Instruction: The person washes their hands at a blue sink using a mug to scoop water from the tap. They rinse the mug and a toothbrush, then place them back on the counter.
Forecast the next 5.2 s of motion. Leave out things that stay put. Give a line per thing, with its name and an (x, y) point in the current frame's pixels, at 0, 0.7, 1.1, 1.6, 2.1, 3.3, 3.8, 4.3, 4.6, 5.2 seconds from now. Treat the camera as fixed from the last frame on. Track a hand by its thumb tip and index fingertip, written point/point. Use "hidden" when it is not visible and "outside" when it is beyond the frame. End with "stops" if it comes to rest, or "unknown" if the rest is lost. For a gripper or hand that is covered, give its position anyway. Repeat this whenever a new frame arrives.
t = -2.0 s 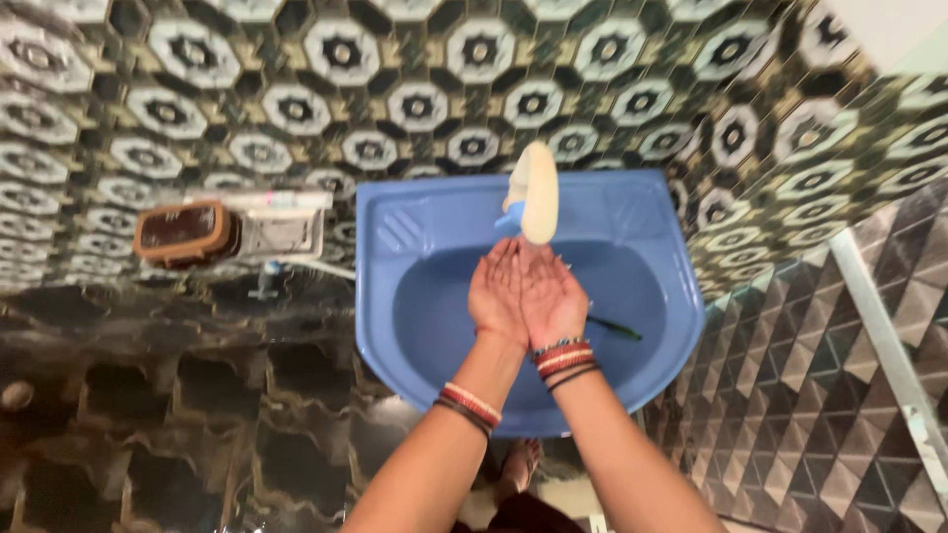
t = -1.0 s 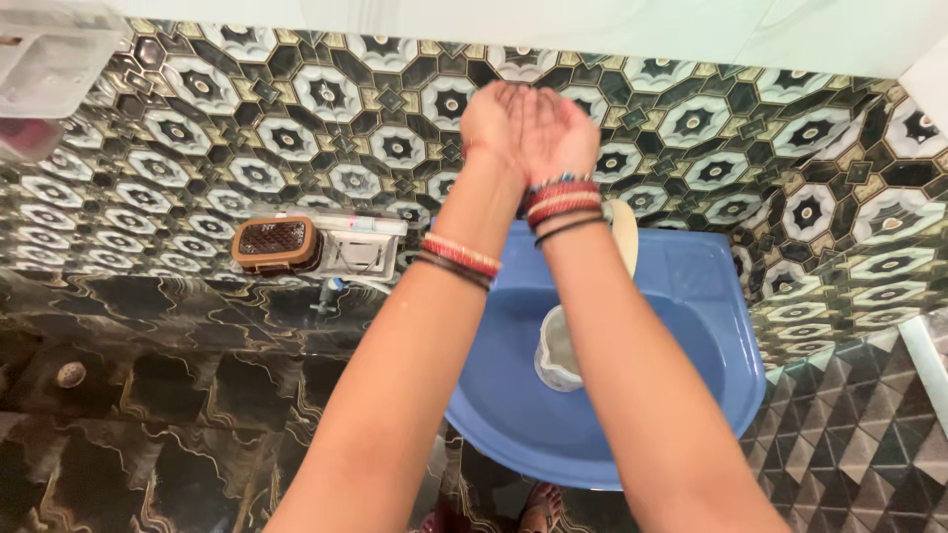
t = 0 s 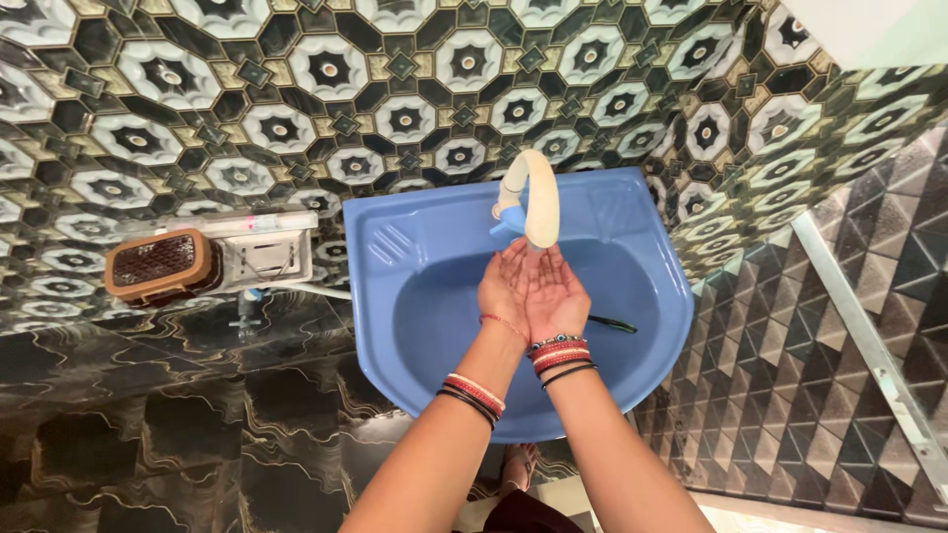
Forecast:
left hand: (494, 253)/(521, 242) (493, 260)/(510, 250) (484, 255)/(507, 240) (466, 258)/(488, 241) (440, 265)/(463, 245) (438, 258)/(461, 243) (434, 275)/(461, 263) (410, 224)/(414, 209) (375, 63)/outside (446, 279)/(445, 244)
right hand: (566, 264)/(550, 246) (563, 262)/(546, 244) (561, 253)/(539, 234) (542, 251)/(520, 234) (517, 255)/(495, 240) (502, 254)/(482, 240) (516, 255)/(507, 253) (476, 225)/(460, 210) (468, 135)/(446, 115) (537, 287)/(530, 289)

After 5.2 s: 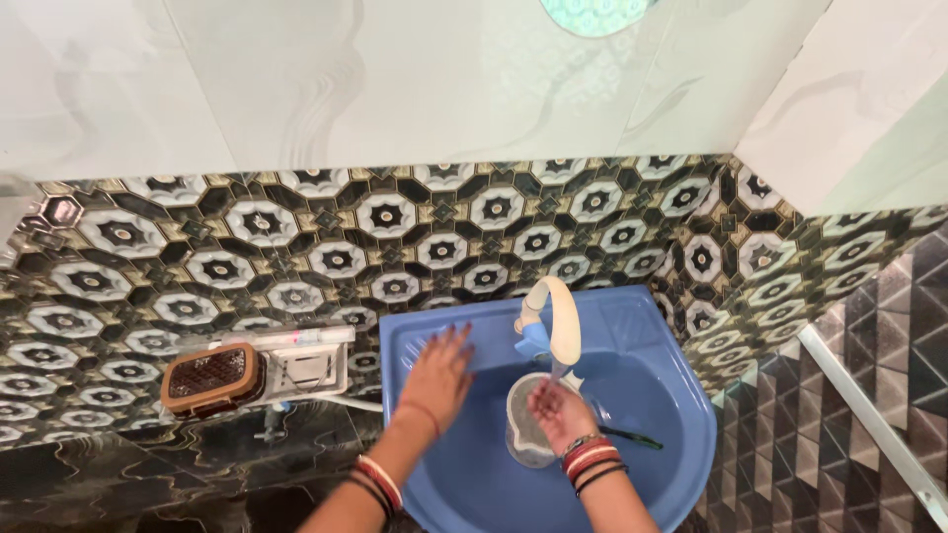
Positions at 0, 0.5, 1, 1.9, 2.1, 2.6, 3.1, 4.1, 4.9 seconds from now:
white floral plastic mug: (530, 419) (530, 419) (530, 419) (458, 453) (397, 374) (455, 297) (523, 228) (704, 243) (803, 511)
left hand: (470, 374)/(468, 342) (461, 403)/(446, 363) (459, 412)/(445, 362) (435, 331)/(432, 314) (415, 235)/(418, 234) (435, 218)/(449, 224) (461, 184)/(475, 204) (580, 211)/(582, 203) (674, 408)/(681, 408)
right hand: (550, 381)/(543, 383) (513, 359)/(531, 355) (538, 354)/(548, 362) (502, 444)/(520, 408) (463, 345)/(476, 311) (489, 284)/(519, 260) (546, 202)/(566, 185) (681, 219)/(707, 211) (776, 494)/(808, 472)

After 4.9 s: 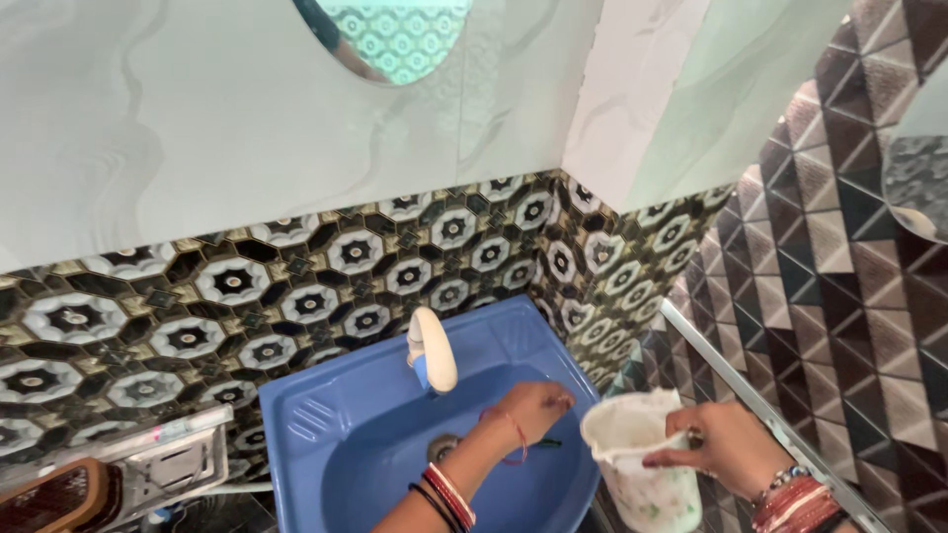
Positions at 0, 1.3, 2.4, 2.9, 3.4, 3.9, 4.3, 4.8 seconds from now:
white floral plastic mug: (641, 462) (692, 450) (577, 527) outside (418, 524) (449, 432) outside (492, 488)
left hand: (564, 401)/(571, 401) (587, 453)/(593, 408) (460, 524)/(456, 499) (344, 479)/(333, 446) (354, 437)/(327, 398) (328, 420)/(317, 372) (385, 487)/(377, 482) (428, 480)/(416, 488)
right hand: (643, 460)/(666, 438) (703, 469)/(690, 427) outside/(572, 491) outside/(540, 512) (401, 521)/(423, 460) (476, 471)/(491, 425) outside/(520, 508) (520, 416)/(527, 464)

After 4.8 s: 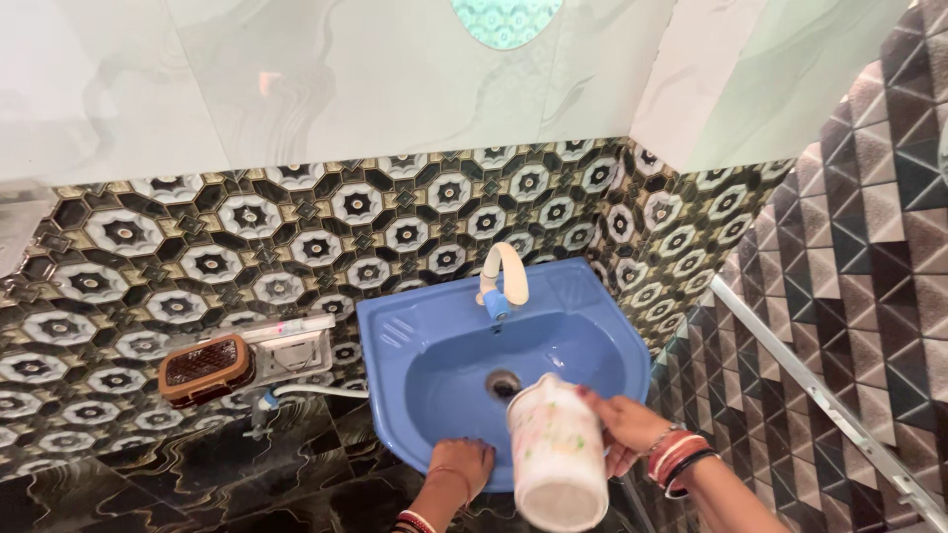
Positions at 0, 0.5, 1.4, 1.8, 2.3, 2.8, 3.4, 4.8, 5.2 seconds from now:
white floral plastic mug: (557, 452) (542, 417) (517, 387) (502, 399) (502, 399) (496, 383) (515, 363) stops
green and black toothbrush: (549, 391) (549, 391) (549, 391) (549, 391) (556, 390) (583, 384) (576, 372) (332, 366) (341, 341)
left hand: (492, 450)/(479, 458) (499, 343)/(483, 353) (505, 312)/(486, 323) (472, 313)/(483, 328) (479, 368)/(455, 365) (475, 389)/(467, 385) (498, 373)/(486, 367) (323, 381)/(321, 374) (341, 351)/(334, 345)
right hand: (583, 389)/(587, 435) (553, 415)/(567, 421) (534, 398)/(544, 373) (552, 404)/(546, 378) (565, 402)/(558, 399) (613, 397)/(601, 384) (610, 402)/(606, 377) (474, 379)/(469, 365) (469, 362)/(461, 353)

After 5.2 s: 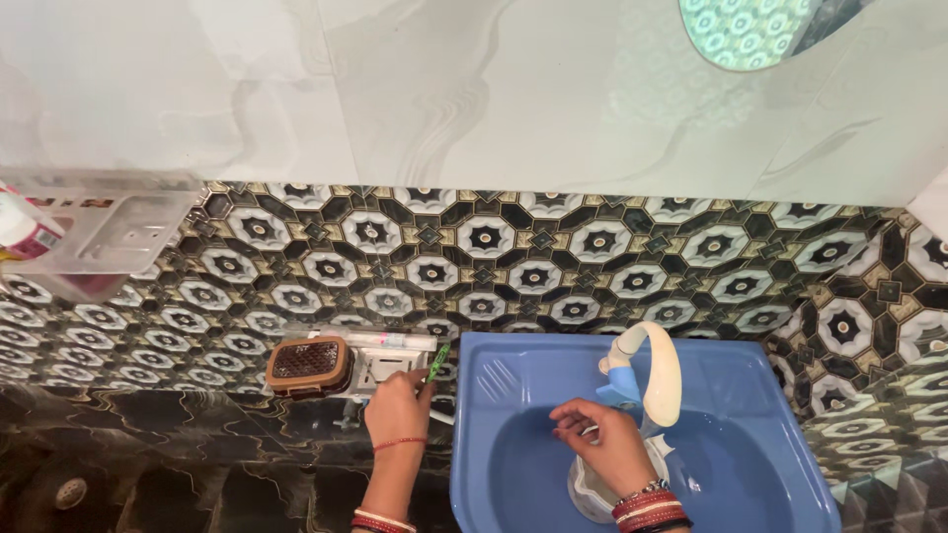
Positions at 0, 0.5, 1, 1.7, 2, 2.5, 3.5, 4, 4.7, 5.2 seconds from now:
white floral plastic mug: (604, 481) (604, 481) (604, 481) (604, 481) (604, 481) (604, 481) (604, 481) (604, 481) (604, 481) (630, 444)
green and black toothbrush: (430, 373) (408, 362) (401, 360) (395, 371) stops
left hand: (428, 383)/(423, 373) (404, 371)/(400, 362) (400, 370)/(400, 355) (463, 456)/(454, 453) (479, 491)/(474, 487) (450, 509)/(457, 499) (486, 491)/(491, 481) (459, 529)/(463, 517) (501, 478)/(477, 425) (501, 441)/(496, 394)
right hand: (565, 433)/(557, 420) (565, 438)/(559, 426) (581, 454)/(579, 443) (661, 476)/(642, 462) (687, 501)/(667, 484) outside/(663, 519) (660, 422)/(645, 418) (598, 410)/(587, 406) (558, 407)/(535, 405) (601, 474)/(615, 441)

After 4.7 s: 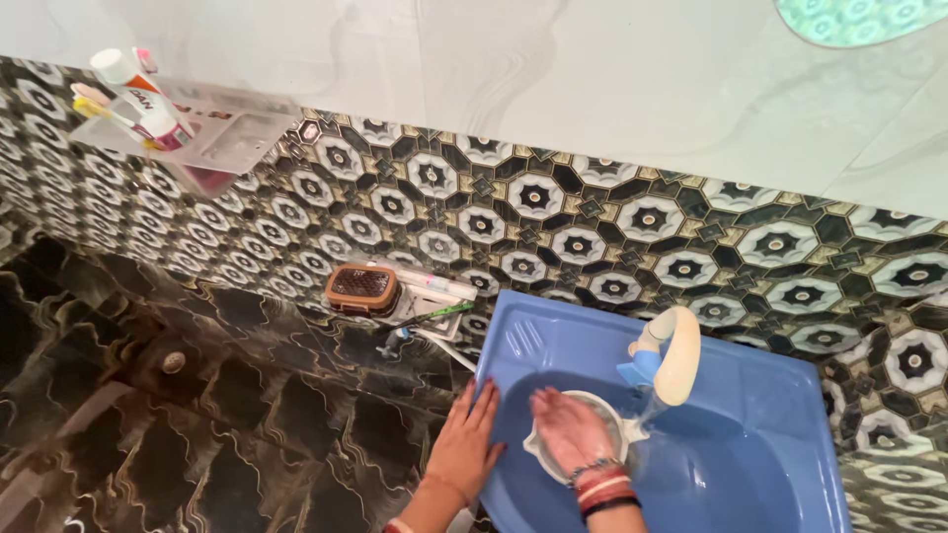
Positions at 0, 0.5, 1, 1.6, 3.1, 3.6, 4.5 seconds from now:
white floral plastic mug: (584, 437) (632, 449) (615, 463) (622, 473) (643, 466) (637, 459) (625, 452)
left hand: (501, 444)/(490, 390) (510, 411)/(515, 367) (509, 412)/(516, 370) (506, 414)/(515, 372) (501, 411)/(510, 371) (505, 410)/(511, 370) (583, 422)/(585, 411)
right hand: (576, 396)/(554, 389) (601, 471)/(624, 444) (609, 490)/(634, 488) (612, 500)/(636, 502) (653, 414)/(686, 447) (635, 492)/(666, 493) (643, 498)/(635, 466)

